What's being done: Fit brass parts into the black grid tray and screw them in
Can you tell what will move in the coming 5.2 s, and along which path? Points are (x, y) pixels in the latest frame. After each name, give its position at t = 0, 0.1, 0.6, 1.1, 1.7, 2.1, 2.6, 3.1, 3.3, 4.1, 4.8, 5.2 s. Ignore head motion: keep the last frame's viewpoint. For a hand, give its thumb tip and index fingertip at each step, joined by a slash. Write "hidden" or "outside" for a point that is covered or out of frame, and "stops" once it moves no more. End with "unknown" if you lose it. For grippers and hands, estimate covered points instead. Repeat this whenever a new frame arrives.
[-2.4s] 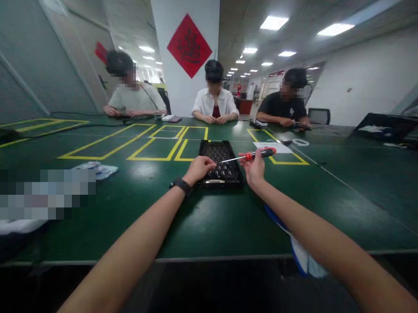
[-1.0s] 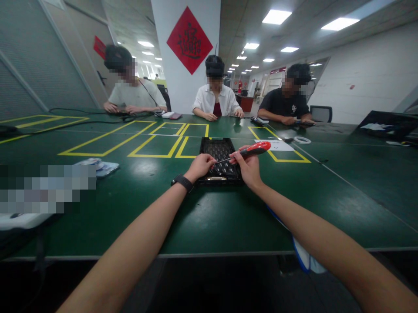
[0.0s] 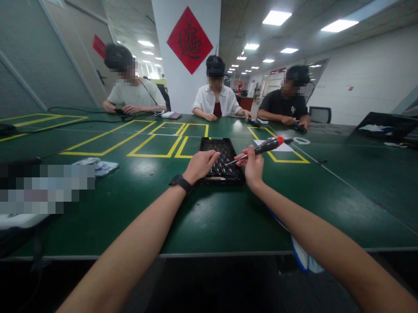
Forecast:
red and black screwdriver: (259, 150) (260, 149) (256, 148) (256, 148) (254, 147) (255, 148) (257, 148) (257, 146) (252, 143) stops
left hand: (219, 154)/(216, 164) (221, 156)/(216, 169) (226, 159)/(225, 170) (223, 156)/(225, 172) (224, 157)/(225, 174) (224, 157)/(225, 174) (224, 157)/(225, 173) (233, 171)/(229, 170) (231, 168)/(230, 171) (233, 170)/(228, 169) (230, 168)/(224, 165) (231, 168)/(224, 165)
right hand: (254, 147)/(245, 152) (256, 147)/(246, 153) (249, 147)/(243, 153) (249, 148)/(243, 153) (247, 149)/(241, 153) (248, 148)/(241, 154) (252, 147)/(244, 153) (249, 148)/(242, 151) (247, 148)/(240, 149) (243, 151)/(239, 148) stops

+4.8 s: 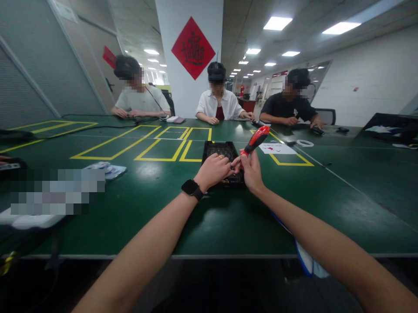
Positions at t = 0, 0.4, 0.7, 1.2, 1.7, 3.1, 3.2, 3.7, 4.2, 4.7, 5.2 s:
red and black screwdriver: (251, 145) (252, 145) (250, 145) (248, 145) (247, 146) (244, 145) (245, 145) (242, 144) (249, 147) stops

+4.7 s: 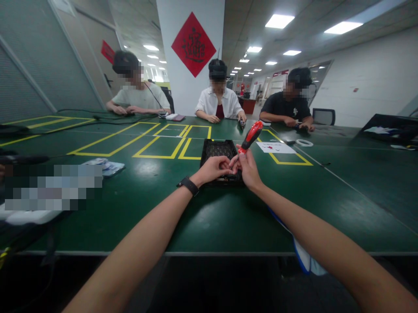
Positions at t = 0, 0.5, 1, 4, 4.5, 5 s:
red and black screwdriver: (247, 143) (246, 144) (245, 144) (198, 155) stops
black grid tray: (220, 162) (220, 162) (220, 162) (323, 179) stops
left hand: (232, 173)/(232, 169) (231, 172)/(233, 172) (230, 171)/(230, 173) (195, 160)/(193, 163) stops
right hand: (243, 154)/(238, 146) (243, 153)/(236, 149) (243, 154)/(237, 149) (349, 176)/(351, 173) (337, 202)/(351, 210) (338, 202)/(350, 205)

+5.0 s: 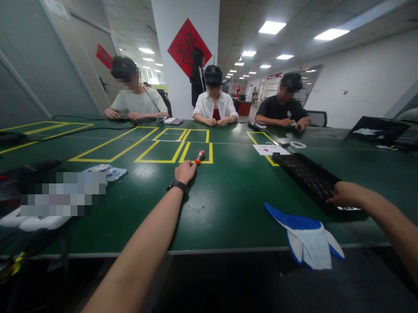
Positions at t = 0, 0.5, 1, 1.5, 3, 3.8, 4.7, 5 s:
right hand: (327, 200)/(338, 202) (328, 199)/(337, 206) (323, 188)/(330, 191) (341, 200)/(342, 202) (343, 200)/(345, 200) (340, 190)/(337, 185) (349, 200)/(344, 197) (347, 200)/(342, 199)

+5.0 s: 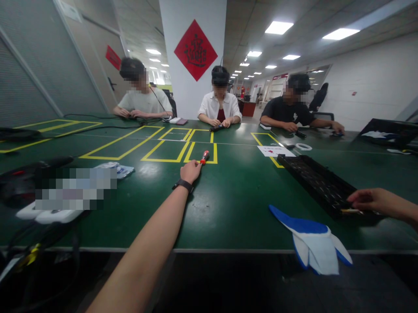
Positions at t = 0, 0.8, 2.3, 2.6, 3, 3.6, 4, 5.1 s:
red and black screwdriver: (204, 159) (204, 159) (204, 160) (204, 159) (203, 161) (193, 148) (210, 137) (241, 165)
black grid tray: (317, 181) (317, 181) (317, 181) (317, 184) (317, 185) (220, 171) stops
small brass and green board: (351, 210) (350, 211) (315, 182) (315, 182) (315, 182) (315, 182) (315, 182) (215, 171)
left hand: (201, 164)/(199, 167) (201, 164)/(199, 167) (202, 164)/(199, 167) (201, 164)/(199, 168) (205, 166)/(201, 172) (193, 157)/(196, 162) (206, 153)/(206, 155) (215, 174)/(219, 170)

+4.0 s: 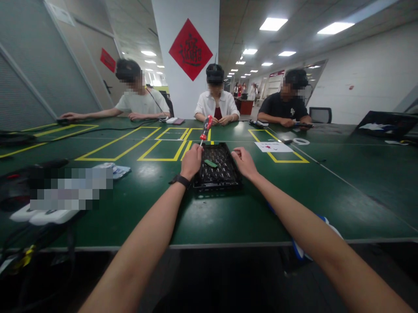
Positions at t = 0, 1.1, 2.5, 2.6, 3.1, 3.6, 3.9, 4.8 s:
red and black screwdriver: (205, 133) (238, 161) hidden hidden hidden hidden hidden (237, 160)
small brass and green board: (211, 163) (214, 169) (226, 155) (226, 157) (227, 156) (226, 155) (226, 158) (210, 172)
left hand: (201, 149)/(202, 152) (212, 170)/(216, 167) (206, 168)/(203, 168) (204, 169)/(203, 169) (205, 170)/(204, 170) (210, 162)/(208, 162) (206, 165)/(205, 165) (199, 160)/(200, 154)
right hand: (233, 154)/(234, 152) (236, 164)/(241, 166) (230, 158)/(230, 159) (230, 159)/(229, 159) (230, 158)/(230, 159) (230, 159)/(230, 159) (230, 160)/(229, 160) (217, 174)/(215, 173)

